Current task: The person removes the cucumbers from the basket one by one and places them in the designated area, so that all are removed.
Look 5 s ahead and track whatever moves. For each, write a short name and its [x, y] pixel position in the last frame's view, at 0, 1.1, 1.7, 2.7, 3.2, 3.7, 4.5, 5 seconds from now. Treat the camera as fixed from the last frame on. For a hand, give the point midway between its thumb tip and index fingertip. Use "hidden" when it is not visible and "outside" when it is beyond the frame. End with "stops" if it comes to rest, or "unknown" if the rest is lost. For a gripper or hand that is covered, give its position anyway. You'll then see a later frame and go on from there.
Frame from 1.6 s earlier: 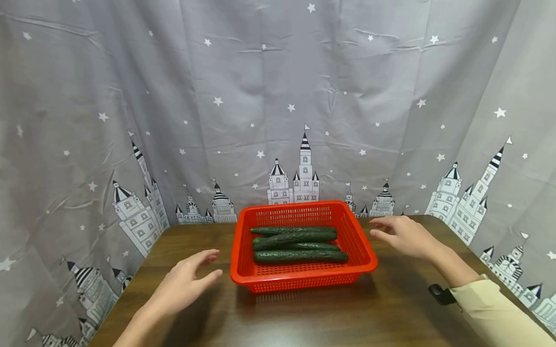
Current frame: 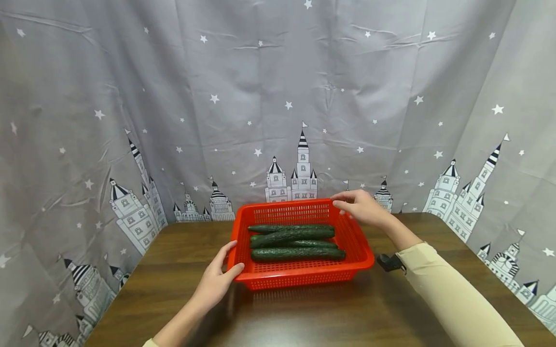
right hand: [320, 201] [302, 193] [296, 198] [294, 215] [291, 227] [292, 231] stops

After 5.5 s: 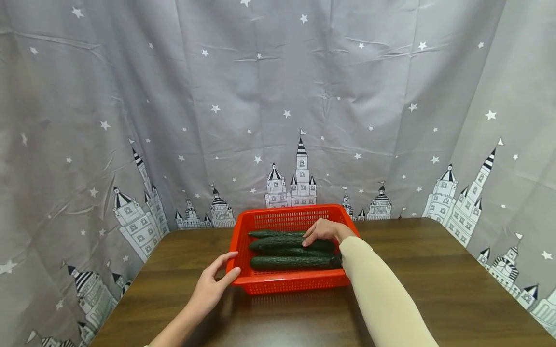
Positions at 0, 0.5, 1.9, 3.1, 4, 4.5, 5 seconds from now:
dark green cucumber: [291, 242] [291, 242] [299, 220] [369, 203] [409, 228] [423, 238] [429, 246]
right hand: [293, 241] [293, 242] [298, 221] [364, 207] [402, 236] [420, 246] [425, 248]

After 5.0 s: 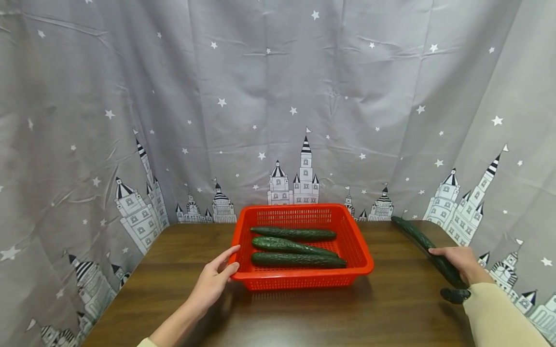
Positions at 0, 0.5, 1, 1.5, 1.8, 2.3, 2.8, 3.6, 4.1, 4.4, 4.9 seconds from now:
right hand: [426, 250] [438, 254] [436, 257] [434, 256] [438, 255] [422, 234] [399, 219] [356, 203] [331, 202] [317, 207] [301, 216]

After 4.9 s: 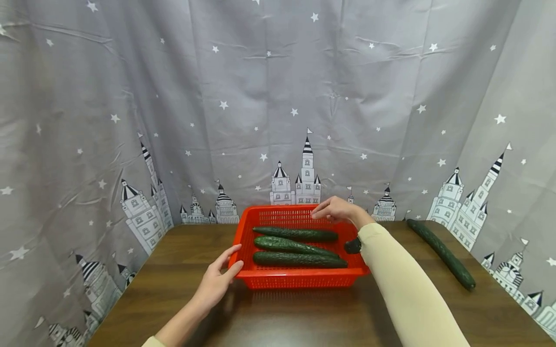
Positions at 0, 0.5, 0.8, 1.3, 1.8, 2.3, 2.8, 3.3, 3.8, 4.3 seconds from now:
lighter green tapered cucumber: [295, 248] [295, 248] [295, 248] [295, 248] [296, 247] [296, 247] [297, 247] [298, 245] [296, 240] [298, 236]
right hand: [302, 216] [295, 229] [294, 237] [295, 244] [297, 247] [296, 248] [297, 248] [296, 245] [295, 240] [297, 235]

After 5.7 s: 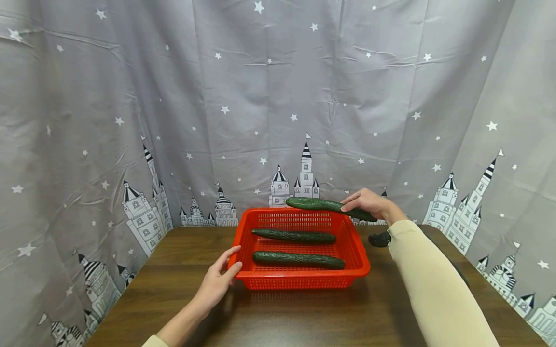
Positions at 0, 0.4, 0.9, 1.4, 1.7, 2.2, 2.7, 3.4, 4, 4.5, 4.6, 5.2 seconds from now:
lighter green tapered cucumber: [333, 206] [348, 204] [369, 204] [385, 211] [396, 217] [410, 229] [418, 241] [416, 248] [414, 249] [411, 245] stops
right hand: [330, 207] [345, 206] [367, 207] [385, 217] [397, 224] [409, 239] [415, 246] [412, 257] [409, 250] [381, 231] [375, 228] [344, 214]

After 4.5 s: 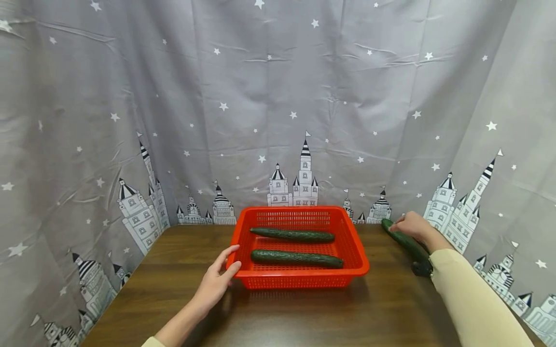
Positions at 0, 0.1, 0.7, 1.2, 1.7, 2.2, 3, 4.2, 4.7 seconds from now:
right hand: [380, 231] [375, 228] [344, 214] [321, 215] [303, 221] [292, 229] [286, 250] stops

